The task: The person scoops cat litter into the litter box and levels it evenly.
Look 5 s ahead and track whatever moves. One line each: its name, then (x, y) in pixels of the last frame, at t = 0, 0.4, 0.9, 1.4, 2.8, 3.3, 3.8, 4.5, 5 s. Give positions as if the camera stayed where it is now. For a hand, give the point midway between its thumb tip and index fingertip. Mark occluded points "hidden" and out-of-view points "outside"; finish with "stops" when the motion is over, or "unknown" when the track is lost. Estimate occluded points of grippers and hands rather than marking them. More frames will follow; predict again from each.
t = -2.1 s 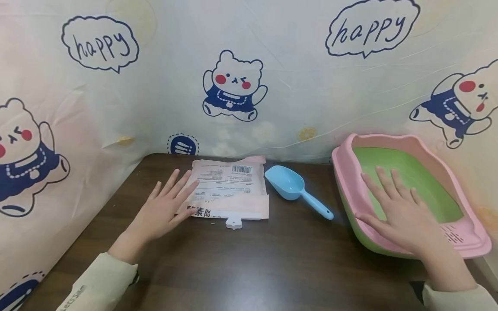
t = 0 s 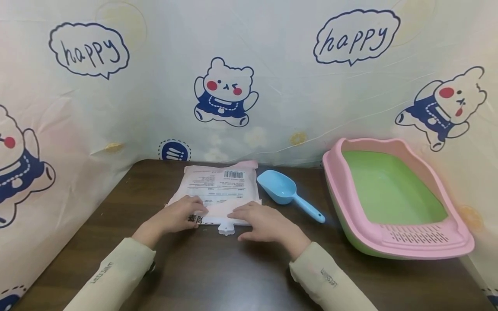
blue and white piano-pattern bag clip: (226, 227) (226, 227) (226, 224) (226, 221) (227, 214) (229, 214) (235, 214) (247, 215) (257, 216)
right hand: (226, 229) (219, 229) (219, 227) (219, 226) (219, 215) (222, 216) (228, 216) (240, 217) (251, 219)

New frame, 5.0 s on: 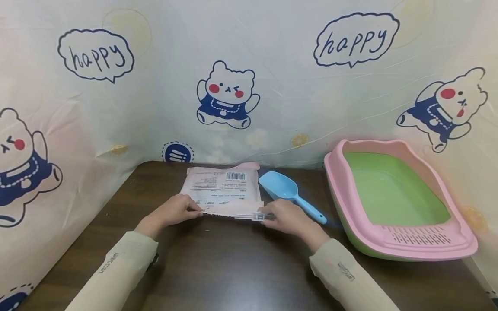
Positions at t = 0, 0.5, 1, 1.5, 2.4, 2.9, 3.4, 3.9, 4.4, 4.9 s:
blue and white piano-pattern bag clip: (258, 217) (270, 217) (278, 218) (281, 219) (292, 225) (287, 241) (287, 250) stops
right hand: (253, 219) (263, 220) (271, 221) (274, 221) (288, 227) (281, 240) (280, 250) (279, 242) (278, 230) (262, 211)

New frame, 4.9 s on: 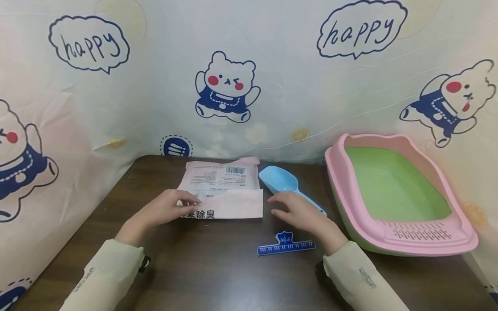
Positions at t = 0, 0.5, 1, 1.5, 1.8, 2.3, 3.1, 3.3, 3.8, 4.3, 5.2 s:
pink and white cat litter bag: (221, 189) (221, 190) (220, 190) (220, 191) (220, 191) (220, 192) (224, 192) (225, 192) (229, 190) (231, 191) (235, 189)
left hand: (191, 208) (192, 215) (194, 217) (206, 206) (203, 210) (198, 218) (208, 207) (210, 203) (211, 198) (216, 192) (215, 186)
right hand: (262, 207) (253, 200) (247, 205) (247, 213) (245, 214) (244, 218) (256, 211) (260, 210) (265, 210) (268, 210) (273, 204)

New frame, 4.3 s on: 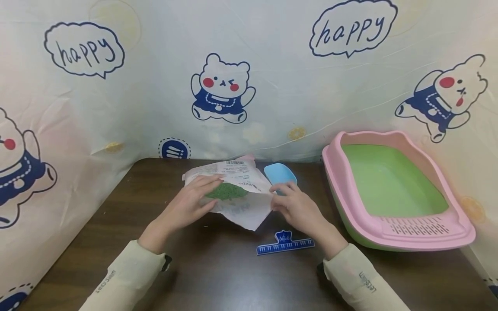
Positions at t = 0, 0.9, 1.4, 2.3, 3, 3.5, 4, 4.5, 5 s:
light blue plastic scoop: (284, 181) (284, 181) (284, 181) (284, 181) (287, 187) (291, 185) (297, 177) (299, 182) (295, 187)
right hand: (265, 209) (271, 204) (269, 201) (285, 195) (288, 204) (294, 195) (303, 191) (310, 198) (312, 205)

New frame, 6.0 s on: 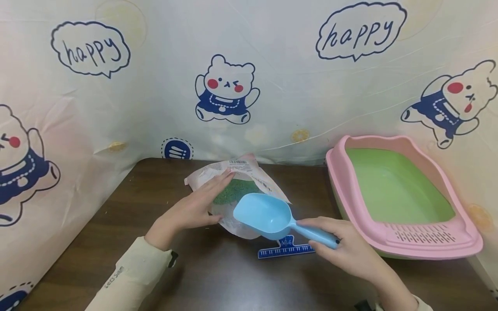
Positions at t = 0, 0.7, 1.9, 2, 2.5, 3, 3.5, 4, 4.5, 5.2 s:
light blue plastic scoop: (278, 220) (274, 205) (256, 206) (256, 205) (252, 202) (248, 199) (247, 199) (247, 198) (248, 199) (252, 201)
right hand: (296, 234) (286, 218) (262, 214) (261, 213) (256, 210) (250, 206) (249, 204) (248, 204) (248, 205) (257, 210)

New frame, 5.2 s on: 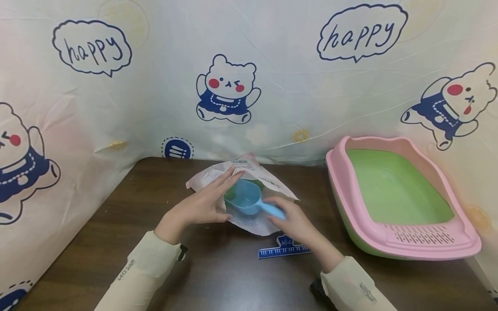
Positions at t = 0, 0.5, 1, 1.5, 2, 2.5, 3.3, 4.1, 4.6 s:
light blue plastic scoop: (252, 200) (256, 202) (257, 204) (264, 205) (269, 210) (272, 211) (280, 212) (289, 212) (295, 210)
right hand: (258, 209) (265, 213) (269, 216) (276, 219) (285, 223) (290, 225) (299, 226) (310, 225) (316, 224)

